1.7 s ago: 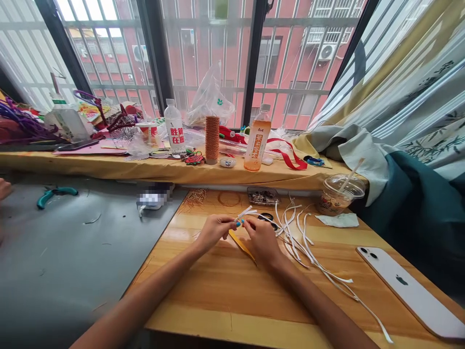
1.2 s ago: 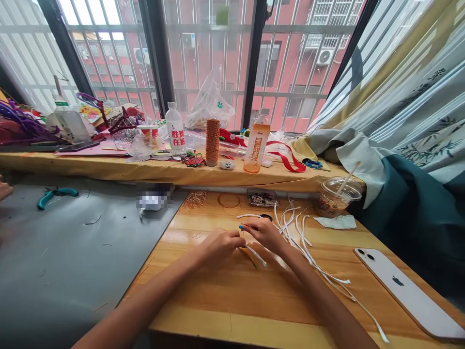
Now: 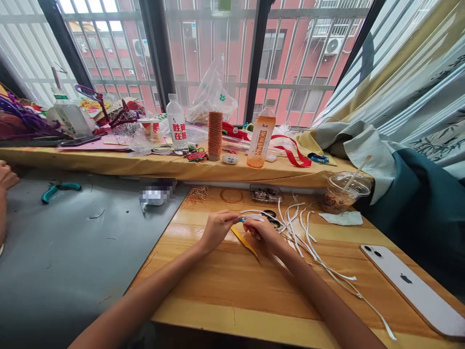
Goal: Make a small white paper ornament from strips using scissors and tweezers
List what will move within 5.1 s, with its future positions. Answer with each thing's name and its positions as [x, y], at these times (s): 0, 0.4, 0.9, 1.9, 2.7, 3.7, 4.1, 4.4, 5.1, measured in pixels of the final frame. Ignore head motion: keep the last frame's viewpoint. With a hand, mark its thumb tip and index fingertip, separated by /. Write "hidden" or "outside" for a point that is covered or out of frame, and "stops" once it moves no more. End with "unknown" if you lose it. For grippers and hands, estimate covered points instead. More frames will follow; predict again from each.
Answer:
small white paper ornament tied with thread: [246, 219] [235, 220] [251, 226] [243, 216] [246, 210] stops
left hand: [238, 218]/[243, 218] [234, 218]/[237, 226] [240, 224]/[246, 223] [242, 221]/[242, 225] [246, 227]/[247, 230] [245, 219]/[246, 227] [238, 216]/[242, 218] [234, 215]/[240, 215] [248, 224]/[241, 211]
right hand: [246, 221]/[247, 232] [238, 230]/[239, 236] [246, 222]/[248, 234] [246, 218]/[242, 219] [250, 213]/[246, 212] stops

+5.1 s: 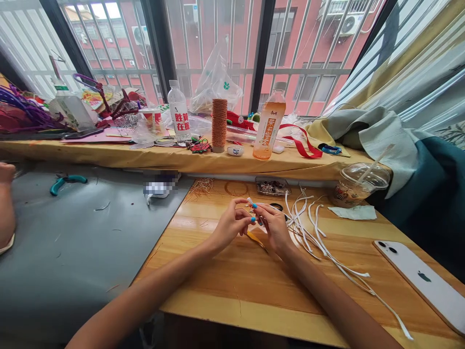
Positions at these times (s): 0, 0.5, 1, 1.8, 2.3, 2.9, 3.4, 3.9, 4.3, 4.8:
left hand: [254, 217]/[247, 204] [244, 212]/[249, 208] [239, 207]/[246, 195] [245, 209]/[245, 208] [240, 204]/[245, 204] [246, 211]/[244, 206] [242, 210]/[244, 209] [246, 216]/[252, 212] [244, 209]/[246, 209] [243, 210]/[244, 209]

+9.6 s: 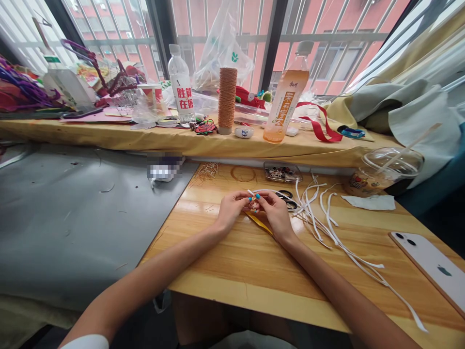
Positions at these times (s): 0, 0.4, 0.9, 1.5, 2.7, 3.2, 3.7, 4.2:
small white paper ornament tied with thread: [252, 194] [250, 194] [252, 195] [255, 195] [256, 199] [258, 198] [261, 206] [259, 205]
left hand: [253, 200]/[254, 198] [252, 200]/[253, 198] [252, 201]/[254, 199] [255, 203]/[258, 198] [245, 197]/[254, 194] [250, 201]/[257, 202] [259, 206]/[269, 204] [259, 200]/[260, 204]
right hand: [255, 196]/[255, 195] [254, 200]/[251, 197] [256, 202]/[251, 201] [259, 201]/[254, 200] [264, 192]/[263, 194] [263, 194]/[265, 193] stops

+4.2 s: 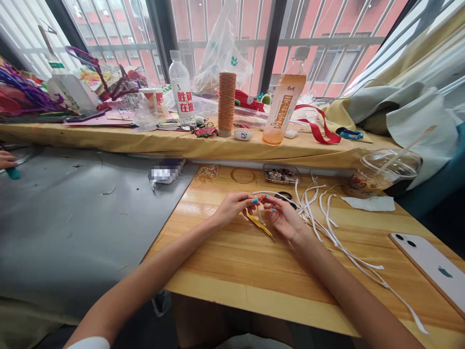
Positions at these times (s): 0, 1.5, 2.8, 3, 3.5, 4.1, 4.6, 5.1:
small white paper ornament tied with thread: [259, 207] [258, 211] [258, 192] [257, 192] [250, 210] [251, 203] [263, 186] [261, 185]
left hand: [258, 201]/[259, 206] [254, 196]/[252, 205] [252, 194]/[250, 203] [251, 198]/[251, 206] [248, 206]/[246, 208] [245, 200]/[244, 202] [249, 184]/[250, 194] [250, 190]/[251, 195]
right hand: [265, 198]/[264, 195] [261, 193]/[258, 203] [257, 192]/[250, 203] [258, 192]/[251, 206] [249, 210]/[256, 219] [256, 198]/[259, 199] [263, 193]/[264, 199] [262, 193]/[264, 198]

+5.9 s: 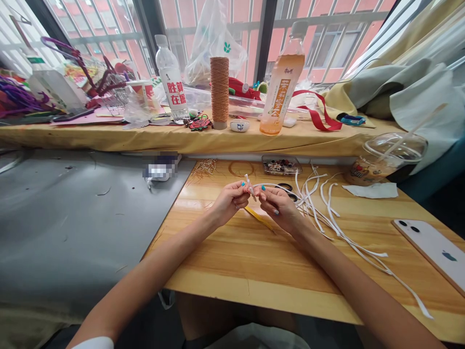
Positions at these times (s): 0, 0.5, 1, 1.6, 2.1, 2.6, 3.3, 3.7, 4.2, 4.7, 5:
small white paper ornament tied with thread: [251, 188] [251, 191] [252, 192] [255, 194] [263, 183] [249, 177] [252, 180] [253, 181] [261, 185] [248, 175] [240, 174]
bunch of long white paper strips: [319, 207] [319, 207] [319, 207] [319, 207] [319, 207] [319, 207] [336, 219] [341, 214] [336, 191] stops
left hand: [249, 189]/[247, 193] [249, 192]/[246, 195] [250, 194]/[249, 199] [264, 202]/[262, 211] [259, 200]/[258, 186] [249, 188]/[252, 192] [251, 191]/[253, 196] [252, 192]/[253, 196] [254, 195]/[258, 194] [236, 178]/[240, 182] [224, 172]/[227, 178]
right hand: [259, 191]/[259, 198] [258, 194]/[259, 201] [260, 194]/[261, 205] [259, 195]/[258, 206] [276, 183]/[267, 190] [292, 194]/[281, 190] [298, 187]/[292, 184] [319, 185]/[310, 183] [287, 201]/[286, 196] [282, 203]/[281, 201] [276, 199]/[282, 197]

